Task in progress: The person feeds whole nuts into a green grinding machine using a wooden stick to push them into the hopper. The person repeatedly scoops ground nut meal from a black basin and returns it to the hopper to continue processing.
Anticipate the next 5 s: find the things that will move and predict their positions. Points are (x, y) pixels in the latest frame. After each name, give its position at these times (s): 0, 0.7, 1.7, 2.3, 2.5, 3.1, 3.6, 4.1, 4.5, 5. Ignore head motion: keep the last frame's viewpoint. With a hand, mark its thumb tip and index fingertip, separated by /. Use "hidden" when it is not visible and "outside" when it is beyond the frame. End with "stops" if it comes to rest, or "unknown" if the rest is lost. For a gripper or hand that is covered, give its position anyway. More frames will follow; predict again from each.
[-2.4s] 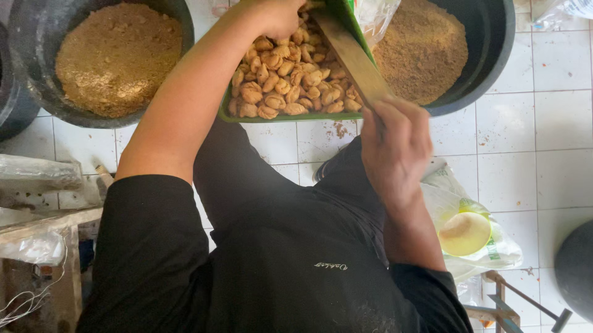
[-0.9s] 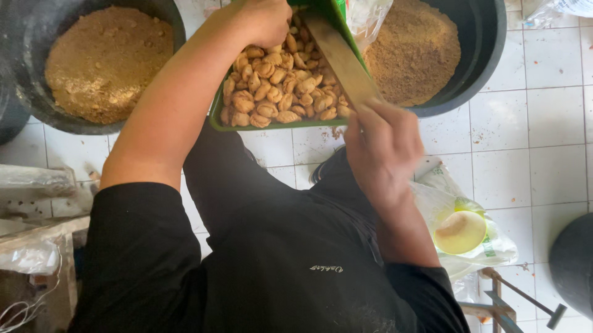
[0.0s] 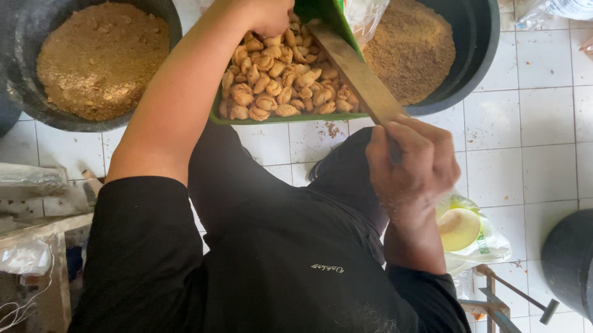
flat wooden stick: (358, 79) (370, 83) (349, 68) (383, 92) (380, 90) (348, 62) (360, 66) (349, 48) (336, 46) (389, 86)
pile of golden-brown nuts: (280, 80) (281, 76) (278, 83) (287, 79) (287, 78) (279, 76) (288, 80) (286, 76) (281, 78) (293, 81)
left hand: (275, 27)/(288, 18) (276, 29)/(291, 21) (272, 32)/(289, 21) (279, 28)/(310, 9) (279, 31)/(306, 27) (270, 34)/(296, 25) (290, 28)/(284, 36) (291, 25)/(291, 30) (289, 26)/(294, 29) (290, 33)/(294, 32)
right hand: (377, 128)/(391, 132) (386, 130)/(405, 132) (362, 108)/(378, 102) (411, 147)/(434, 158) (405, 138)/(429, 148) (358, 107)/(371, 104) (376, 100)/(393, 102) (366, 89)/(376, 92) (346, 90)/(358, 85) (420, 121)/(442, 123)

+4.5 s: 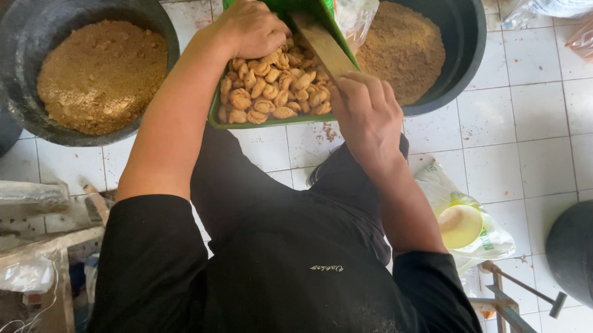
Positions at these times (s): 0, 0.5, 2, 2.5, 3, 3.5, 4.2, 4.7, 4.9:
flat wooden stick: (326, 54) (378, 89) (361, 99) (333, 68) (332, 67) (370, 84) (371, 92) (347, 78) (333, 58)
pile of golden-brown nuts: (276, 85) (288, 88) (285, 95) (280, 91) (278, 91) (288, 91) (286, 90) (281, 90) (276, 90)
left hand: (282, 36)/(286, 38) (283, 42)/(287, 41) (289, 48)/(294, 47) (288, 47)/(297, 50) (289, 47)/(292, 48) (289, 48)/(301, 43) (288, 48)/(304, 47) (289, 49)/(299, 45) (290, 49)/(298, 46)
right hand: (338, 94)/(348, 89) (409, 121)/(431, 123) (379, 141)/(397, 143) (350, 106)/(361, 100) (341, 110)/(349, 103) (405, 132)/(425, 136) (402, 135)/(422, 137) (359, 108)/(372, 105) (345, 109)/(354, 100)

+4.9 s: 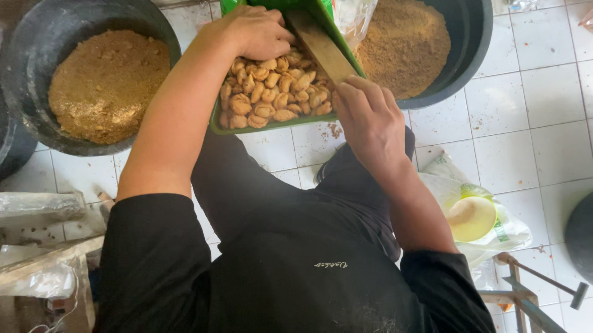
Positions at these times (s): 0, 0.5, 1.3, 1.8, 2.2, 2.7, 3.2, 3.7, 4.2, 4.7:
flat wooden stick: (324, 56) (363, 84) (348, 76) (339, 77) (359, 92) (364, 92) (363, 92) (375, 89) (356, 80) (345, 67)
right hand: (340, 105)/(347, 96) (397, 127)/(415, 126) (364, 115)/(377, 108) (357, 120)/(366, 114) (382, 134)/(396, 133) (380, 134)/(396, 131) (383, 138)/(399, 137) (403, 126)/(421, 129) (368, 113)/(382, 108) (360, 110)/(374, 100)

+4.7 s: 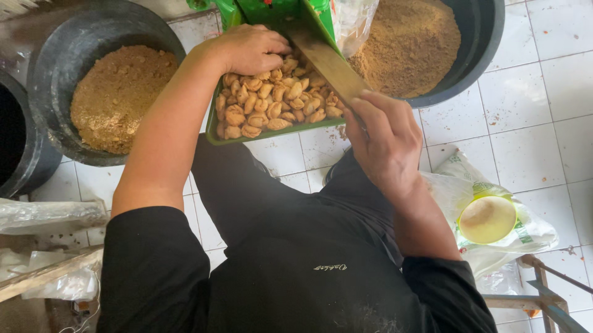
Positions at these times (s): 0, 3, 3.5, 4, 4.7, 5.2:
flat wooden stick: (330, 68) hidden hidden hidden (543, 66) (400, 108)
pile of golden-brown nuts: (274, 98) (281, 109) (281, 109) (281, 109) (279, 102) (281, 102)
left hand: (278, 60)/(289, 52) (283, 78)/(284, 64) (281, 81)/(282, 68) (270, 82)/(277, 66) (278, 75)/(282, 58) (293, 68)/(293, 55)

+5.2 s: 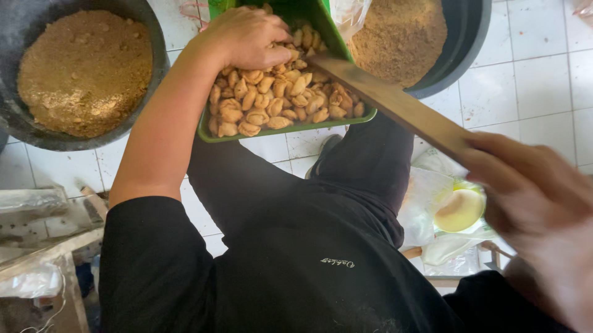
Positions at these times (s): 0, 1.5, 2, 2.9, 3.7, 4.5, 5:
flat wooden stick: (400, 107) (344, 75) (332, 71) (365, 95) (337, 64) (343, 75) (348, 77)
pile of golden-brown nuts: (276, 93) (278, 86) (279, 87) (278, 88) (269, 81) (269, 84) (272, 87)
left hand: (288, 57)/(287, 43) (280, 25)/(279, 22) (281, 27)/(279, 22) (279, 29)/(278, 23) (271, 22)/(278, 18) (274, 26)/(275, 21) (289, 27)/(290, 14)
right hand: (470, 173)/(473, 153) (372, 115)/(388, 119) (355, 112)/(366, 110) (397, 146)/(410, 145) (363, 122)/(369, 114) (365, 123)/(373, 117) (373, 128)/(382, 120)

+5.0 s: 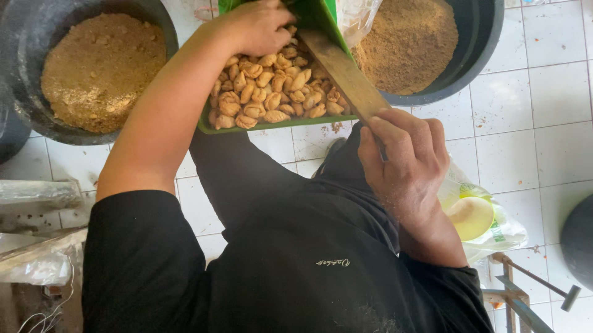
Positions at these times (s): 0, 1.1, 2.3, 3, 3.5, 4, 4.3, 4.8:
flat wooden stick: (345, 80) (331, 45) (348, 98) (314, 61) (315, 76) (310, 59) (335, 71) (378, 89)
pile of golden-brown nuts: (272, 89) (269, 86) (278, 89) (277, 87) (296, 90) (317, 78) (334, 88) (304, 92)
left hand: (292, 32)/(294, 19) (283, 37)/(281, 30) (286, 41)/(291, 35) (285, 40)/(287, 36) (295, 49)/(289, 41) (303, 40)/(299, 35) (325, 44)/(318, 39) (305, 46)/(305, 40)
right hand: (368, 131)/(377, 123) (350, 107)/(353, 94) (369, 133)/(378, 132) (340, 109)/(343, 106) (346, 106)/(340, 107) (351, 95)/(344, 93) (363, 109)/(357, 101) (428, 138)/(438, 138)

